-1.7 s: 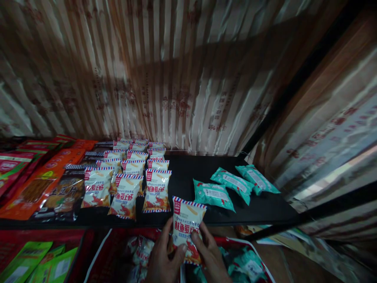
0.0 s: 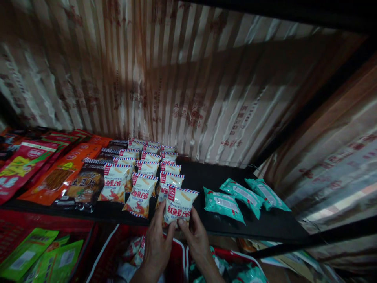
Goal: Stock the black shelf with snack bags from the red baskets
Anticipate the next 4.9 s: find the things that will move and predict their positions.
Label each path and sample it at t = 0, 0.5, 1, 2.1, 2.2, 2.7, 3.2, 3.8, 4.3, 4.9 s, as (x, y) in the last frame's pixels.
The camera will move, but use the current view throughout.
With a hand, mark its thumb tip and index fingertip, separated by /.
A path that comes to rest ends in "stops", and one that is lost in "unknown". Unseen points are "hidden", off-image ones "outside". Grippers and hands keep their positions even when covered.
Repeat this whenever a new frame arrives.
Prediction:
white shrimp snack bag with striped edges: (179, 208) (174, 203) (175, 204) (189, 205) (186, 206) (173, 200) stops
left hand: (171, 221)/(165, 202) (167, 216)/(161, 201) (167, 216)/(163, 203) (181, 224)/(180, 205) (179, 223)/(178, 204) (167, 217)/(165, 199) (167, 218)/(162, 200) (165, 215)/(162, 199) stops
right hand: (181, 218)/(185, 202) (176, 214)/(181, 201) (177, 215)/(182, 202) (192, 219)/(195, 205) (189, 219)/(193, 206) (176, 212)/(181, 199) (174, 212)/(179, 198) (175, 209)/(179, 196) (174, 208)/(179, 195) (173, 212)/(179, 196)

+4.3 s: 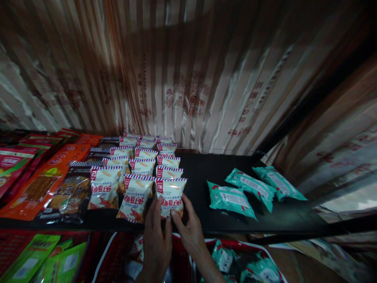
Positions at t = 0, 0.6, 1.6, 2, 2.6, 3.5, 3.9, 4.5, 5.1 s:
right hand: (174, 211)/(180, 194) (173, 215)/(180, 196) (187, 208)/(188, 191) (193, 172)/(185, 167) (193, 174)/(186, 167) (181, 217)/(186, 199) (176, 216)/(179, 200) stops

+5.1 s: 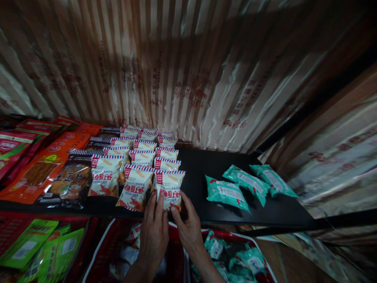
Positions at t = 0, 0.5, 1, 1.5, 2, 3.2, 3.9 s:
left hand: (162, 212)/(162, 193) (162, 211)/(162, 193) (163, 212)/(161, 192) (157, 223)/(159, 201) (154, 218)/(160, 200) (160, 225)/(166, 208) (160, 234)/(167, 213)

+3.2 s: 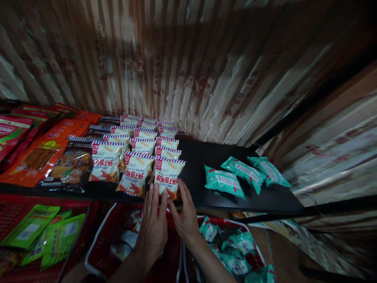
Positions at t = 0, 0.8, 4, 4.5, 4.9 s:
white shrimp snack bag with striped edges: (157, 250) (157, 250) (168, 250) (210, 260) (218, 245)
left hand: (160, 209)/(166, 192) (159, 217)/(167, 196) (162, 263)/(160, 256) outside/(197, 264) (193, 261)/(194, 242)
right hand: (171, 199)/(178, 180) (172, 204)/(182, 183) (189, 249)/(187, 244) outside/(204, 258) (232, 254)/(216, 240)

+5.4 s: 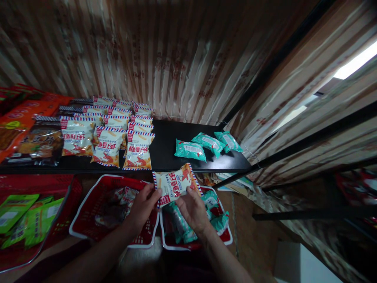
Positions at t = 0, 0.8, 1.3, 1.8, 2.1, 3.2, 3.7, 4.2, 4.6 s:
left hand: (162, 188)/(161, 186) (166, 168)/(165, 167) (165, 166)/(165, 170) (163, 164)/(163, 166) (174, 176)/(173, 171) (174, 187)/(172, 178) (169, 191)/(168, 179) (170, 193)/(167, 198) (173, 192)/(170, 200)
right hand: (185, 187)/(179, 181) (185, 190)/(183, 188) (178, 194)/(175, 196) (177, 197)/(173, 202) (178, 192)/(174, 195) (183, 173)/(182, 170) (183, 170)/(181, 171) (185, 170)/(183, 174) (186, 170)/(183, 178)

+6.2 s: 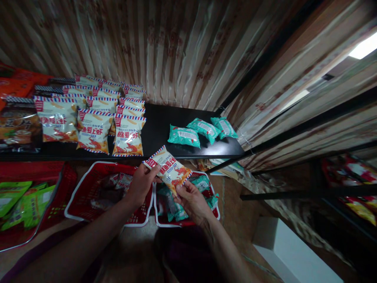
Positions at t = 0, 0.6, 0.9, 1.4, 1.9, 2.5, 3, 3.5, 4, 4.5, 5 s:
white shrimp snack bag with striped edges: (168, 170) (169, 185) (164, 183) (158, 182) (158, 181) (167, 171) (167, 156) (163, 155) (163, 155) (167, 152) (170, 140)
left hand: (161, 165)/(159, 166) (161, 169)/(161, 166) (155, 169)/(154, 167) (142, 163)/(143, 168) (141, 163)/(139, 171) (149, 163)/(151, 158) (158, 153)/(157, 151) (158, 150)/(157, 148) (160, 148)/(161, 145) (163, 155)/(161, 148) (154, 154)/(157, 152)
right hand: (175, 186)/(175, 181) (183, 200)/(178, 192) (185, 182)/(184, 178) (179, 178)/(181, 177) (181, 175)/(182, 176) (189, 167)/(189, 168) (186, 163)/(186, 165) (182, 162)/(175, 161) (176, 161)/(171, 157) (177, 159)/(174, 154) (178, 146)/(177, 141)

